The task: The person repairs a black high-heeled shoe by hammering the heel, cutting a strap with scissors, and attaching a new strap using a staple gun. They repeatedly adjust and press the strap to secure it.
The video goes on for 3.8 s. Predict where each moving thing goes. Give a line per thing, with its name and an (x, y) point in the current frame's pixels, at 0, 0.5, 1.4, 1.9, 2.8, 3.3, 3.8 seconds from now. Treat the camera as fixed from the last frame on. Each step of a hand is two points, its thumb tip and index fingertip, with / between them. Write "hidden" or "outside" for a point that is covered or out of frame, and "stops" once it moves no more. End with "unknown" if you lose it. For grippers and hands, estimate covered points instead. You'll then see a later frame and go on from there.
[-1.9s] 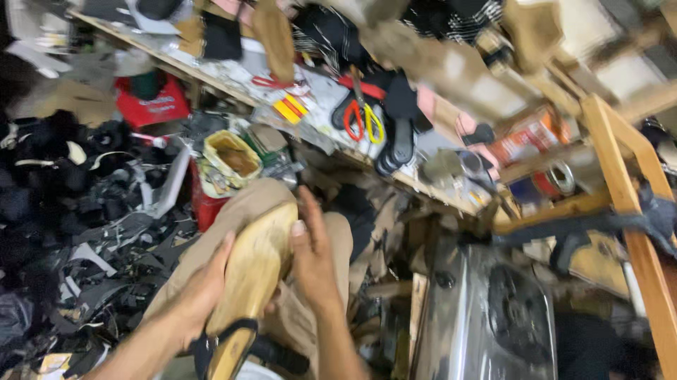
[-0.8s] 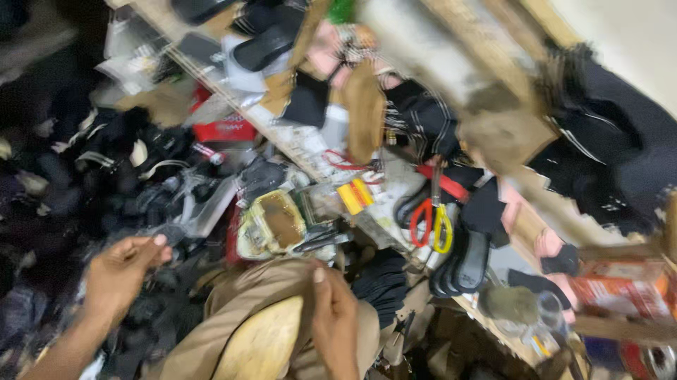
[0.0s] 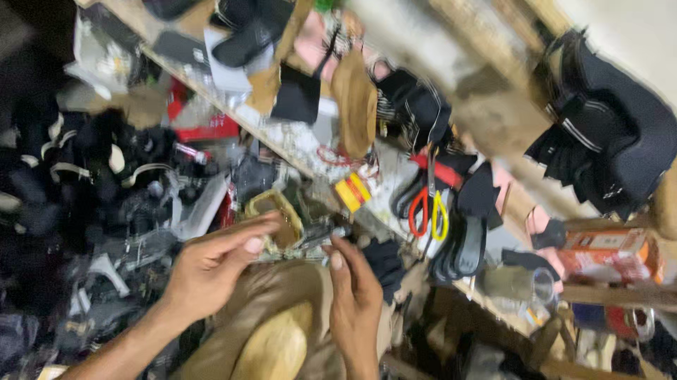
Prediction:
left hand: (250, 241)/(263, 229) (295, 282)/(308, 277) (304, 355)/(321, 343) (340, 285)/(349, 255) (364, 172)/(368, 163) (354, 289)/(357, 279) (520, 152)/(535, 131)
right hand: (334, 261)/(330, 242) (346, 277)/(342, 261) (466, 248)/(468, 228) (346, 286)/(360, 243) (443, 222)/(447, 212) (412, 243)/(415, 229) (674, 191)/outside

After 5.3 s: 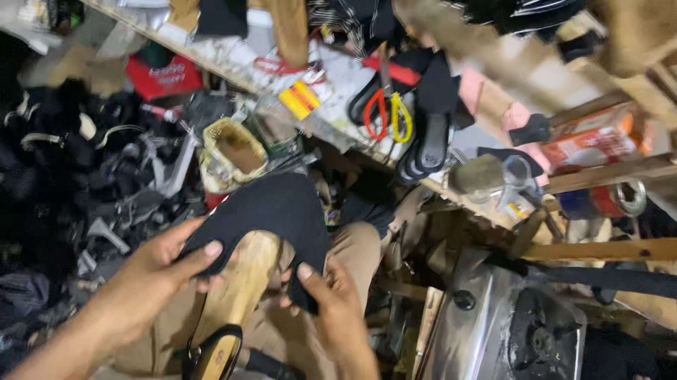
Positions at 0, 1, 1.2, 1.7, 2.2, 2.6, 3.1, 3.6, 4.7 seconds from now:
wooden shoe last with insole and heel strap: (235, 301) (198, 316) (172, 345) (185, 367) (178, 375) (259, 315) (342, 254) (338, 257) (329, 253)
black fabric shoe upper: (270, 211) (207, 234) (186, 270) (209, 291) (201, 303) (287, 246) (346, 242) (325, 257) (310, 254)
left hand: (220, 240)/(233, 231) (157, 296)/(175, 281) (149, 315)/(184, 299) (203, 332)/(218, 320) (226, 355)/(238, 330) (229, 281)/(221, 280) (321, 266)/(318, 220) (308, 273)/(331, 232) (300, 274)/(319, 235)
right hand: (308, 262)/(304, 253) (241, 298)/(235, 293) (229, 330)/(230, 328) (239, 363)/(244, 355) (229, 372)/(249, 326) (266, 351)/(273, 316) (331, 285)/(332, 284) (312, 288)/(328, 254) (319, 265)/(323, 263)

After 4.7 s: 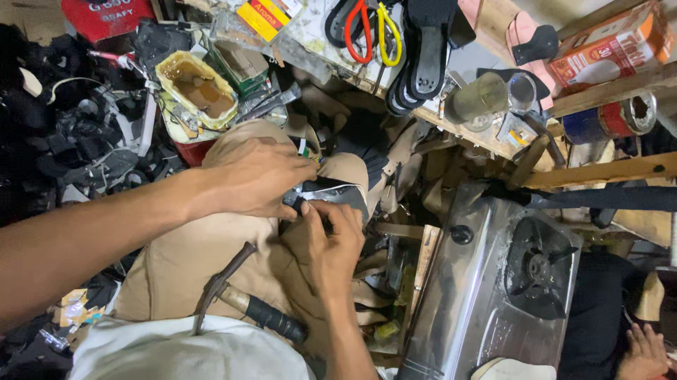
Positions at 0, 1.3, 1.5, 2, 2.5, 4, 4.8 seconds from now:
wooden shoe last with insole and heel strap: (317, 196) (301, 202) (299, 196) (303, 192) (184, 281) (189, 133) (219, 135)
black fabric shoe upper: (298, 201) (294, 213) (288, 201) (324, 221) (181, 205) (150, 122) (240, 65)
hammer with black-wrapped handle: (243, 302) (334, 201) (326, 229) (201, 352) (202, 334) stops
left hand: (289, 222)/(305, 179) (283, 221)/(302, 152) (283, 218)/(300, 150) (312, 231)/(353, 185) (161, 225)/(189, 195) (253, 205)/(189, 133) (205, 80)/(223, 67)
right hand: (308, 210)/(312, 207) (329, 223)/(334, 231) (329, 242)/(353, 204) (247, 318)/(249, 301) (193, 198)/(202, 163) (143, 204)/(149, 142) (367, 57)/(388, 53)

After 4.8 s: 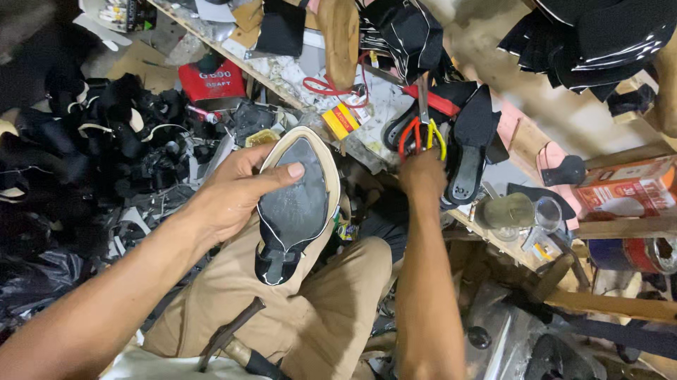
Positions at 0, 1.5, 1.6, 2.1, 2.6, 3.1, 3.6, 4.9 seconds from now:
wooden shoe last with insole and heel strap: (293, 211) (290, 209) (293, 207) (303, 218) (319, 223) (309, 215) (313, 230) (302, 217)
black fabric shoe upper: (323, 164) (320, 160) (322, 160) (338, 176) (350, 179) (339, 172) (345, 190) (331, 173)
metal lasting pincers: hidden hidden (437, 174) (432, 143) (403, 135) (485, 109) (393, 133) (394, 86)
scissors with red and yellow handles: (422, 127) (428, 134) (418, 132) (391, 160) (392, 161) (392, 161) (390, 162) (378, 95)
left hand: (296, 172)/(308, 161) (290, 175)/(296, 162) (292, 176)/(296, 158) (309, 178)/(320, 165) (324, 179)/(333, 171) (309, 173)/(318, 162) (316, 196)/(325, 180) (304, 183)/(310, 163)
right hand: (412, 156)/(430, 156) (439, 153)/(452, 155) (438, 154)/(448, 158) (439, 124)/(431, 127) (408, 148)/(409, 130) (445, 117)/(445, 115) (412, 143)/(404, 130) (387, 86)/(400, 90)

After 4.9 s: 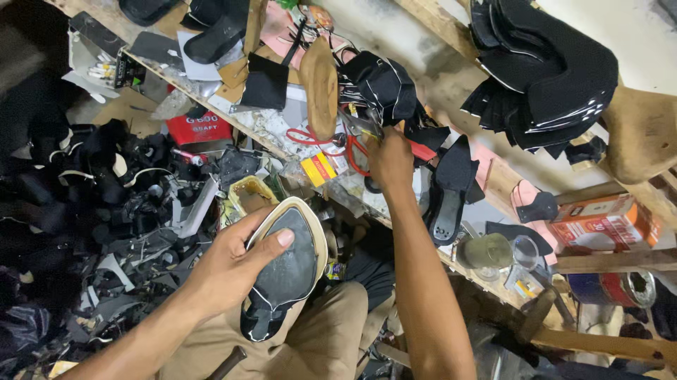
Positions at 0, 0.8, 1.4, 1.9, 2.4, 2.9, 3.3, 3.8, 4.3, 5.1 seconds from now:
wooden shoe last with insole and heel strap: (284, 269) outside outside outside outside (266, 288) (291, 293) (295, 323) (297, 324) outside
black fabric shoe upper: (312, 224) outside outside (271, 377) outside (298, 248) (331, 256) (335, 295) (314, 278) (261, 343)
hammer with black-wrapped handle: (227, 364) (227, 364) (227, 364) (227, 364) (227, 364) (212, 364) outside outside (349, 359) outside
metal lasting pincers: (372, 135) outside outside outside (270, 378) outside stops
left hand: (285, 237)/(292, 213) outside outside outside/(287, 356) (248, 364)/(278, 323) (268, 226)/(272, 216) (315, 237)/(330, 217) (317, 296)/(334, 259) (320, 306)/(330, 259) (216, 331)/(260, 305)
right hand: (366, 135)/(378, 138) outside outside outside outside/(286, 371) outside outside outside outside/(350, 345) (262, 378)/(268, 346)

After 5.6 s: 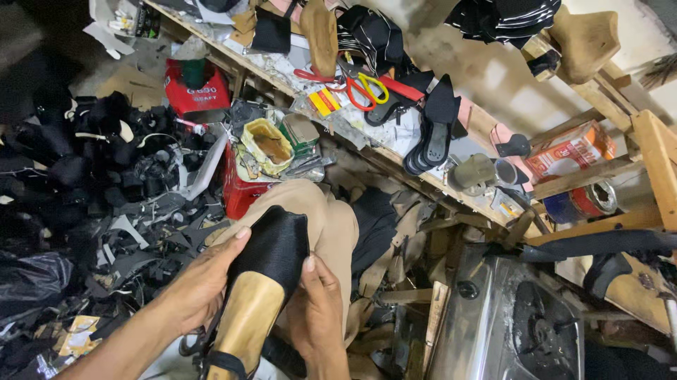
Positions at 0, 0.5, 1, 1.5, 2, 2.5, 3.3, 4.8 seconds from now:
wooden shoe last with insole and heel strap: (250, 306) (254, 311) (253, 315) (262, 317) (298, 214) (281, 213) (271, 195) (286, 214)
black fabric shoe upper: (272, 246) (272, 256) (269, 255) (267, 288) (310, 193) (284, 209) (295, 164) (330, 204)
metal lasting pincers: (194, 346) (194, 346) (194, 346) (194, 346) (194, 346) (194, 346) (194, 346) (315, 245)
left hand: (245, 238)/(267, 239) (250, 240)/(267, 248) (247, 242)/(259, 255) (271, 257)/(293, 261) (296, 231)/(299, 168) (286, 232)/(292, 173) (269, 184)/(272, 154) (301, 240)/(318, 190)
right hand: (312, 260)/(294, 252) (306, 258)/(295, 255) (298, 264)/(302, 260) (314, 273)/(318, 246) (334, 207)/(315, 196) (297, 210)/(294, 194) (290, 251)/(290, 244) (318, 271)/(329, 238)

